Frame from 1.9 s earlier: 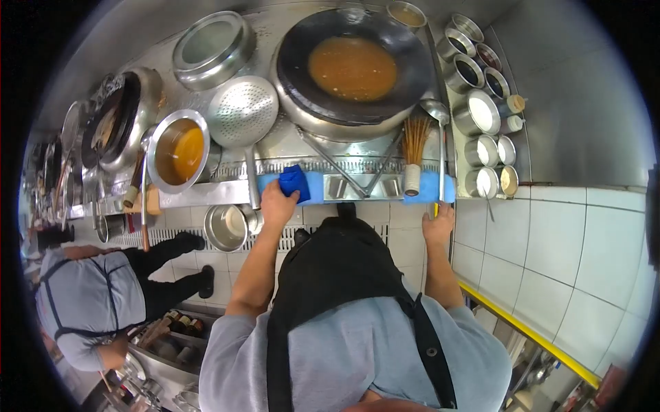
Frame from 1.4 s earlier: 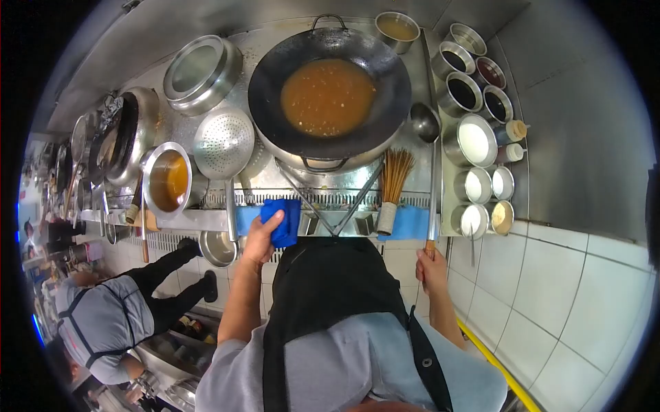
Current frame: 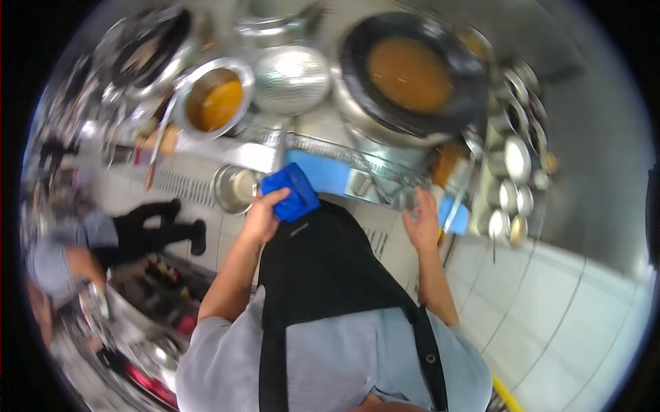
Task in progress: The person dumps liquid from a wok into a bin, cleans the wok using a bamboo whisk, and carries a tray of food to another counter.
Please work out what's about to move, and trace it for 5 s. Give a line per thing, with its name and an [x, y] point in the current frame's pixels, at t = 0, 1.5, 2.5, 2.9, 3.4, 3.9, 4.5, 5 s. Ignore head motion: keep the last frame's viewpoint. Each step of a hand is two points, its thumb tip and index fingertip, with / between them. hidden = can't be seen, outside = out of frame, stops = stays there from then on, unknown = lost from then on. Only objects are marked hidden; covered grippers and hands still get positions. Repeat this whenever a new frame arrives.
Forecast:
blue folded cloth: [292, 192] [148, 299] [151, 289] [157, 291] [142, 278] [168, 249] [387, 163] [400, 132]
long steel ladle with wooden handle: [461, 191] [461, 191] [461, 191] [461, 191] [461, 191] [461, 191] [457, 191] [485, 189]
left hand: [283, 185]/[284, 175] [142, 299]/[143, 298] [145, 286]/[146, 287] [152, 287]/[153, 288] [135, 274]/[137, 273] [158, 244]/[163, 236] [384, 134]/[394, 149] [412, 115]/[407, 119]
right hand: [404, 210]/[416, 185] [76, 146]/[78, 140] [61, 135]/[64, 131] [100, 134]/[100, 129] [115, 193]/[110, 187] [255, 229]/[259, 217] [434, 244]/[446, 240] [450, 241]/[451, 244]

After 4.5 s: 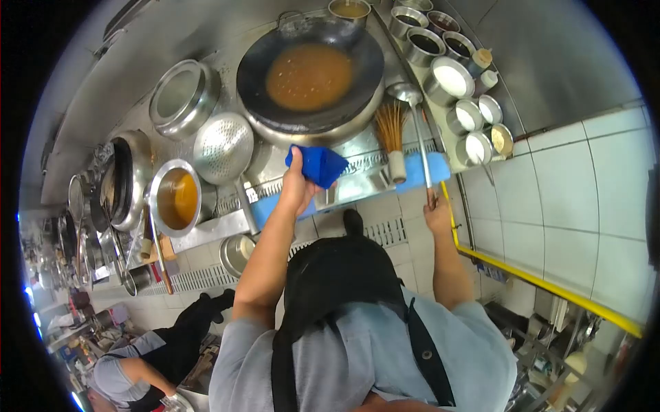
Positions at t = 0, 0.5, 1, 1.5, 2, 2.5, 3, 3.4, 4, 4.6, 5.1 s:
blue folded cloth: [319, 165] [321, 129] [320, 124] [318, 161] [306, 242] [352, 313] [405, 341] [435, 341] [410, 326] [314, 207] [291, 141]
black wok with brown liquid: [310, 75] [312, 72] [310, 72] [317, 85] [351, 166] [424, 280] [456, 343] [472, 353] [473, 312] [357, 128] [323, 83]
long steel ladle with wooden handle: [420, 142] [436, 123] [413, 57] [369, 28] [428, 122] [483, 307] [479, 378] [483, 390] [511, 333] [468, 160] [414, 155]
left hand: [293, 146]/[317, 150] [315, 111]/[318, 116] [316, 108]/[321, 115] [313, 153]/[315, 153] [305, 233]/[310, 232] [358, 309]/[361, 306] [410, 341]/[411, 337] [438, 341]/[438, 339] [411, 325]/[411, 322] [313, 202]/[314, 194] [289, 129]/[292, 130]
right hand: [427, 203]/[436, 192] [430, 192]/[433, 194] [434, 130]/[434, 126] [414, 74]/[415, 66] [455, 222]/[460, 208] [454, 368]/[463, 358] [445, 406]/[451, 402] [446, 411]/[450, 409] [475, 379]/[484, 371] [458, 241]/[464, 229] [423, 215]/[434, 199]

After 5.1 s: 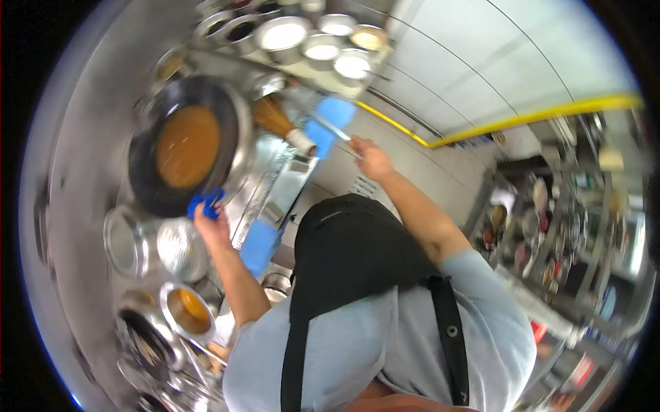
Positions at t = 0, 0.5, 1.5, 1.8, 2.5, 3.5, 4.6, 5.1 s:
blue folded cloth: [207, 204] [205, 198] [479, 129] [472, 170] [491, 201] [499, 186] [431, 233] [416, 258]
black wok with brown liquid: [186, 146] [174, 145] [173, 133] stops
square tin with half-open top: [482, 130] [482, 130] [482, 130] [482, 130] [487, 123] [492, 117] [501, 137] hidden
left hand: [197, 198]/[201, 196] [200, 181]/[201, 175] [484, 129]/[475, 123] [473, 165]/[462, 165] [488, 190]/[475, 194] [497, 178]/[488, 184] [435, 229]/[420, 227] [419, 259]/[404, 263]
right hand: [355, 156]/[352, 136] [435, 202]/[434, 192] [513, 152]/[513, 153] [500, 132]/[500, 129] [494, 120]/[492, 120] [490, 114]/[488, 112] [482, 173]/[482, 174] [537, 131]/[534, 119]

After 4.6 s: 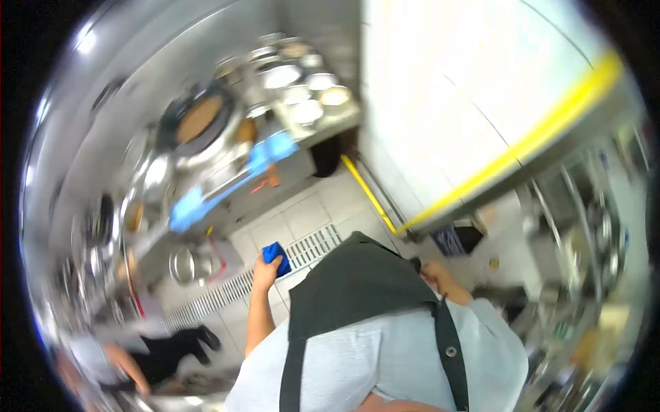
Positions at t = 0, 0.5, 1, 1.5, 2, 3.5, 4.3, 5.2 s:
blue folded cloth: [275, 259] [258, 277] [269, 302] [236, 319] [236, 338] [223, 337] [226, 334] [221, 324]
left hand: [278, 256]/[271, 249] [257, 276]/[249, 275] [269, 303]/[259, 307] [236, 319]/[230, 321] [233, 338]/[229, 341] [220, 336]/[218, 341] [221, 335]/[219, 341] [217, 324]/[214, 326]
right hand: [415, 268]/[417, 270] [254, 110]/[249, 100] unknown

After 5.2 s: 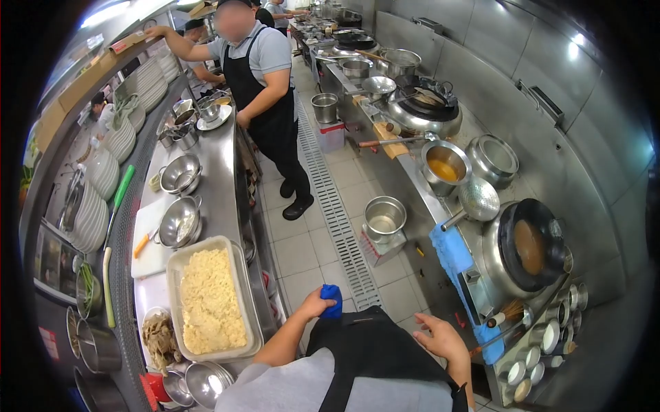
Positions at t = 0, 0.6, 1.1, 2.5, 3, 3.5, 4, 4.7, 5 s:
blue folded cloth: [331, 301] [335, 292] [336, 291] [344, 292] [347, 290] [357, 288] [391, 291] [395, 290] [402, 291]
left hand: [333, 299]/[328, 287] [334, 291]/[334, 280] [341, 281]/[340, 279] [343, 286]/[343, 282] [345, 282]/[347, 281] [354, 282]/[356, 280] [385, 305]/[387, 289] [393, 307]/[392, 289] [398, 312]/[400, 291]
right hand: [413, 333]/[416, 313] [408, 333]/[409, 317] [408, 331]/[410, 320] [410, 327]/[411, 318] [435, 333]/[420, 326] [438, 329]/[417, 322] [393, 311]/[373, 302] [407, 310]/[385, 303] [408, 311]/[388, 304]

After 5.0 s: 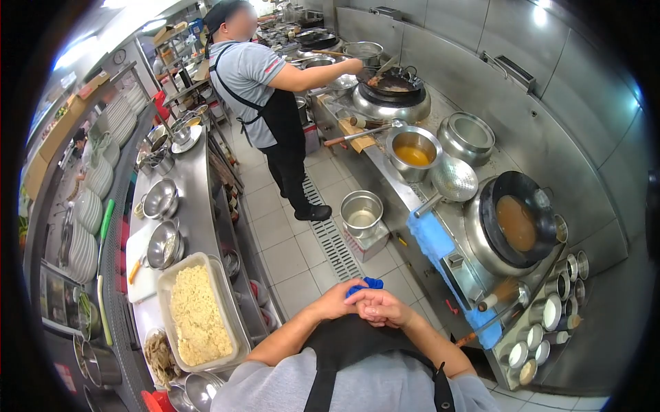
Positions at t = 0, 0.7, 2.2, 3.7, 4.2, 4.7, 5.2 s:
blue folded cloth: [366, 286] [369, 290] [328, 291] [303, 282] [330, 282] [341, 278] [335, 277]
left hand: [364, 308]/[365, 286] [369, 312]/[369, 293] [332, 285]/[331, 280] [300, 280]/[302, 272] [323, 276]/[329, 271] [333, 267]/[342, 266] [327, 262]/[337, 262]
right hand: [364, 307]/[345, 301] [367, 307]/[349, 301] [331, 300]/[320, 296] [308, 297]/[302, 291] [334, 299]/[328, 292] [357, 302]/[353, 295] [352, 304]/[349, 296]

